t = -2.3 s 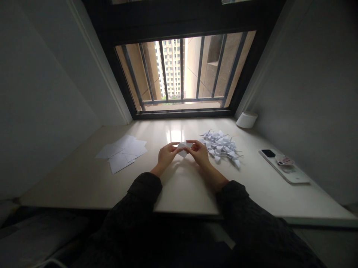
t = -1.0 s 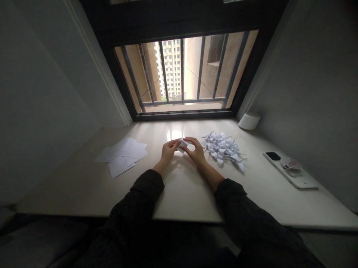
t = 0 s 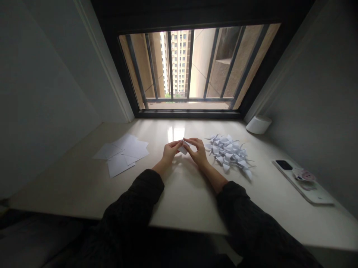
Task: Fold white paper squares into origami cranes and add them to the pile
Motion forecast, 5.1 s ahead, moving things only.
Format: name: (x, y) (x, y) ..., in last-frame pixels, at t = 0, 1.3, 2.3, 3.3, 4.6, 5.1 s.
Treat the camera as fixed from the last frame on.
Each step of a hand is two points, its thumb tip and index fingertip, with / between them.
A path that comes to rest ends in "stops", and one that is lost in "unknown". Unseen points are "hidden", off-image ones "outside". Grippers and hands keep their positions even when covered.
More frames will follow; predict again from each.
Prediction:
right hand: (185, 145)/(184, 139) (185, 145)/(185, 139) (184, 147)/(183, 140) (191, 141)/(192, 139) (186, 146)/(188, 137) (186, 147)/(186, 143)

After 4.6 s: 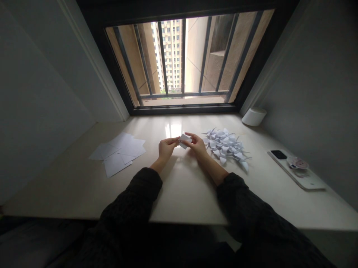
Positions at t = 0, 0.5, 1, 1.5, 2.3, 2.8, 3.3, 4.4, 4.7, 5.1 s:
partly folded white paper square: (185, 141) (185, 141) (185, 142) (183, 142) (182, 138) (184, 140) (186, 142) (181, 136) (181, 136) (179, 133)
left hand: (181, 141)/(180, 137) (181, 141)/(180, 137) (181, 142)/(180, 138) (181, 140)/(179, 137) (179, 139)/(177, 136) (182, 142)/(182, 144) (186, 146)/(184, 150) (181, 140)/(182, 142) stops
right hand: (183, 141)/(185, 133) (183, 142)/(183, 138) (183, 143)/(184, 140) (185, 140)/(184, 138) (184, 138)/(184, 141) (184, 139)/(187, 144) (188, 137)/(190, 145) (184, 142)/(184, 143) (186, 139)/(184, 143) (187, 137)/(184, 140)

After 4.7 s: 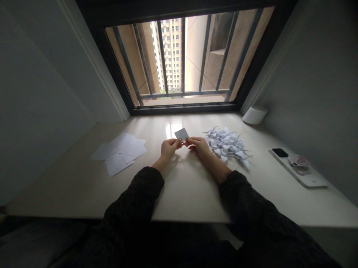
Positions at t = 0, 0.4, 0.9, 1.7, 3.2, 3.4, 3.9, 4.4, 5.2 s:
left hand: (182, 139)/(183, 142) (180, 137)/(181, 141) (181, 138)/(180, 142) (176, 136)/(175, 143) (178, 136)/(177, 134) (179, 137)/(178, 133) (184, 142)/(182, 135) stops
right hand: (187, 138)/(185, 142) (188, 136)/(185, 139) (185, 138)/(186, 144) (178, 145)/(180, 148) (182, 144)/(182, 137) (184, 141)/(185, 134) stops

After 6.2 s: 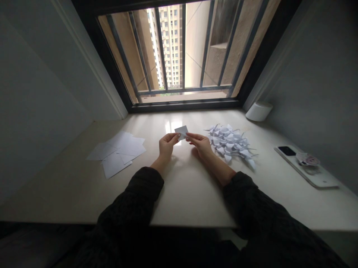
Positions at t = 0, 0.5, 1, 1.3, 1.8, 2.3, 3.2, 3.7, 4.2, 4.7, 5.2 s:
partly folded white paper square: (181, 132) (180, 133) (180, 133) (180, 133) (181, 134) (182, 134) (181, 136) (181, 142) (181, 136) stops

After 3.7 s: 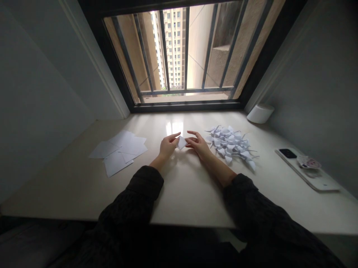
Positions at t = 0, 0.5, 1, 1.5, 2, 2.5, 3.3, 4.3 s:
partly folded white paper square: (182, 142) (182, 137) (182, 134) (182, 136) (185, 137) stops

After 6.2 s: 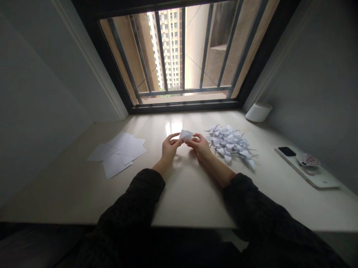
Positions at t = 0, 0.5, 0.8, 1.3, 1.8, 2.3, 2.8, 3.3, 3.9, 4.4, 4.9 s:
right hand: (186, 140)/(193, 136) (187, 139)/(192, 136) (188, 138)/(191, 134) (188, 137)/(187, 139) (187, 138)/(188, 136) stops

